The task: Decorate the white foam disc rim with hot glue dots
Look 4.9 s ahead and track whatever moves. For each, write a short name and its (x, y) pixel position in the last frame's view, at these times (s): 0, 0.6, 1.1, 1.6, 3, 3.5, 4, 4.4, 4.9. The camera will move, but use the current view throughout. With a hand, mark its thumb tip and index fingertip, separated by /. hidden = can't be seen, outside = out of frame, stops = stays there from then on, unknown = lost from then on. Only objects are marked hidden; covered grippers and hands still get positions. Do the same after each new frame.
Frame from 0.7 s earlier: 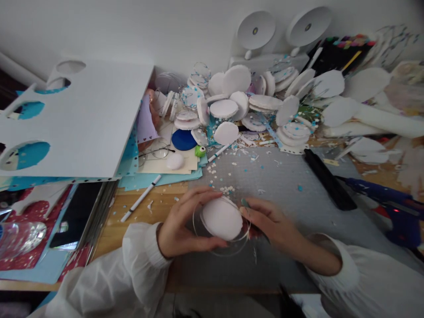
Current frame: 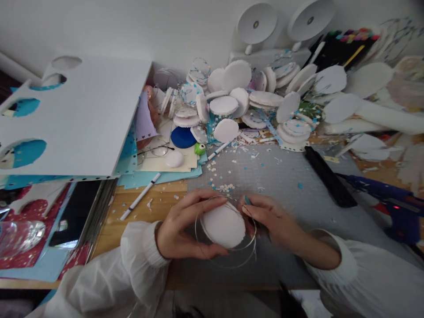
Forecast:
white foam disc with wire loops: (224, 225) (218, 230) (215, 223) (216, 220) (216, 228) (218, 233) (219, 223) (221, 239) (219, 244)
teal tweezers: (248, 203) (269, 199) (272, 178) (265, 190) (257, 200) (248, 206) (269, 189) (253, 203) (253, 203)
left hand: (227, 258)/(230, 202) (220, 262)/(230, 205) (216, 248)/(226, 204) (213, 242)/(222, 203) (213, 253)/(222, 210) (213, 259)/(216, 213) (212, 242)/(221, 208) (211, 262)/(223, 216) (205, 275)/(218, 216)
right hand: (240, 209)/(245, 221) (268, 176)/(253, 190) (269, 178)/(252, 178) (253, 192)/(250, 190) (242, 200)/(244, 202) (236, 204)/(242, 205) (250, 188)/(267, 191) (239, 204)/(245, 202) (239, 202)/(249, 203)

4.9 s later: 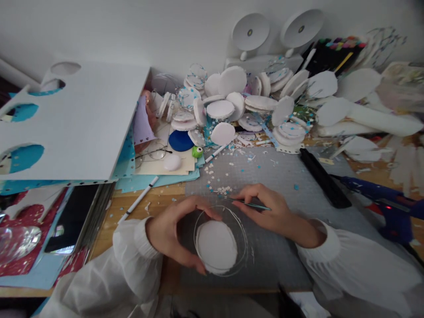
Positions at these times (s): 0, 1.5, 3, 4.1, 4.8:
white foam disc with wire loops: (217, 246) (219, 237) (219, 237) (204, 193) (207, 233)
teal tweezers: (250, 205) (256, 198) (280, 182) (275, 179) (279, 178)
left hand: (203, 278)/(215, 219) (203, 208)/(212, 203) (216, 207)/(216, 210) (187, 195)/(217, 183) (206, 253)/(203, 213)
right hand: (237, 204)/(246, 205) (241, 197)/(256, 199) (268, 179)/(283, 180) (268, 175)/(279, 175) (268, 175)/(279, 176)

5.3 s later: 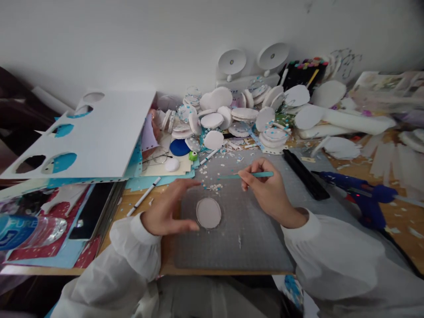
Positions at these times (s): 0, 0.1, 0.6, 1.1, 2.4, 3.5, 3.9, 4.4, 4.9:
teal tweezers: (250, 175) (250, 177) (236, 184) (235, 185) (235, 188) (213, 207) (203, 215) (194, 226) (194, 225)
small blue paper dot: (218, 177) (217, 181) (210, 191) (211, 190) (209, 194) hidden hidden (193, 187) (195, 185)
left hand: (200, 225)/(203, 186) (199, 197)/(201, 182) (209, 200)/(212, 189) (207, 196)/(212, 195) (208, 197)/(212, 197) (198, 201)/(195, 214) (203, 218)/(194, 238) (196, 197)/(201, 218) (195, 197)/(200, 217)
right hand: (241, 173)/(253, 174) (239, 175)/(252, 176) (230, 180)/(244, 183) (229, 181)/(243, 183) (228, 184)/(243, 186) unknown

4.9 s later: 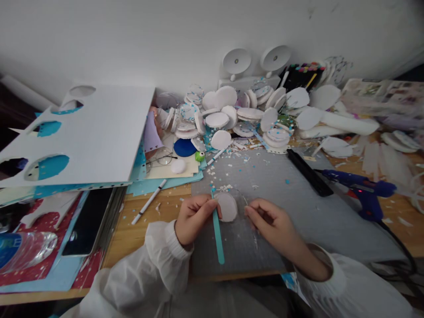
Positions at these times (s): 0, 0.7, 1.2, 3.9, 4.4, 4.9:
teal tweezers: (217, 230) (218, 235) (219, 246) (218, 239) (217, 231) (218, 228)
blue hot glue gun: (362, 188) (362, 188) (362, 188) (389, 176) (265, 179) (267, 181)
small blue paper dot: (213, 187) (220, 203) (225, 212) (219, 202) (218, 197) (219, 196)
left hand: (217, 199)/(220, 221) (225, 216)/(219, 234) (228, 224)/(208, 237) (227, 210)/(220, 231) (224, 204)/(218, 227) (224, 204)/(218, 226)
right hand: (246, 209)/(252, 223) (252, 206)/(245, 209) (228, 212)/(228, 217) (329, 184)/(355, 189) (257, 187)/(267, 189) (259, 190)/(267, 190)

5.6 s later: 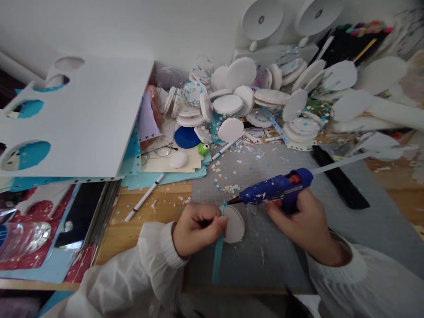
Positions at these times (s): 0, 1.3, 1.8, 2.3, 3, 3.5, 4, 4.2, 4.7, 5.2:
teal tweezers: (219, 246) (220, 247) (220, 247) (219, 247) (217, 252) (220, 299) outside outside (320, 282) (309, 194)
blue hot glue gun: (276, 188) (277, 189) (277, 189) (286, 188) outside (417, 195) (405, 196) stops
small blue paper dot: (224, 204) (224, 205) (224, 205) (224, 205) (218, 204) (220, 232) (267, 250) (266, 232) (263, 200) (262, 180)
left hand: (232, 219)/(218, 240) (232, 220)/(214, 240) (231, 220)/(214, 240) (231, 220)/(213, 240) (227, 220)/(218, 242) (233, 257)/(222, 275) (290, 280)/(273, 312) (310, 296)/outside (276, 267)/(270, 255) (234, 248)/(235, 188)
right hand: (270, 200)/(279, 200) (273, 199)/(280, 200) (273, 199)/(282, 201) (269, 197)/(285, 200) (376, 193)/outside unknown

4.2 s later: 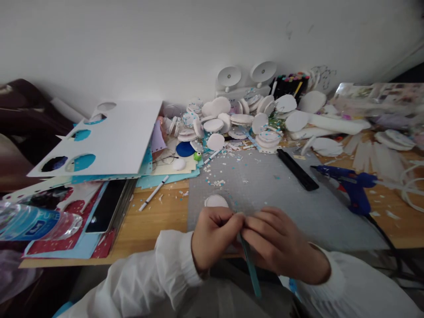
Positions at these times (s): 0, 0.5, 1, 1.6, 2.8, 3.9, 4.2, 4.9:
teal tweezers: (248, 259) (262, 217) (261, 173) (252, 183) (254, 190) (246, 187) stops
small blue paper dot: (228, 189) (232, 178) (234, 170) (226, 192) (224, 196) stops
left hand: (246, 212)/(229, 237) (233, 206)/(234, 207) (217, 216)/(217, 176) (214, 219)/(210, 174) (215, 221)/(211, 177) stops
right hand: (248, 237)/(242, 237) (246, 202)/(251, 214) (249, 169)/(257, 169) (244, 181)/(252, 184) (243, 188)/(250, 189) (237, 184)/(244, 188) stops

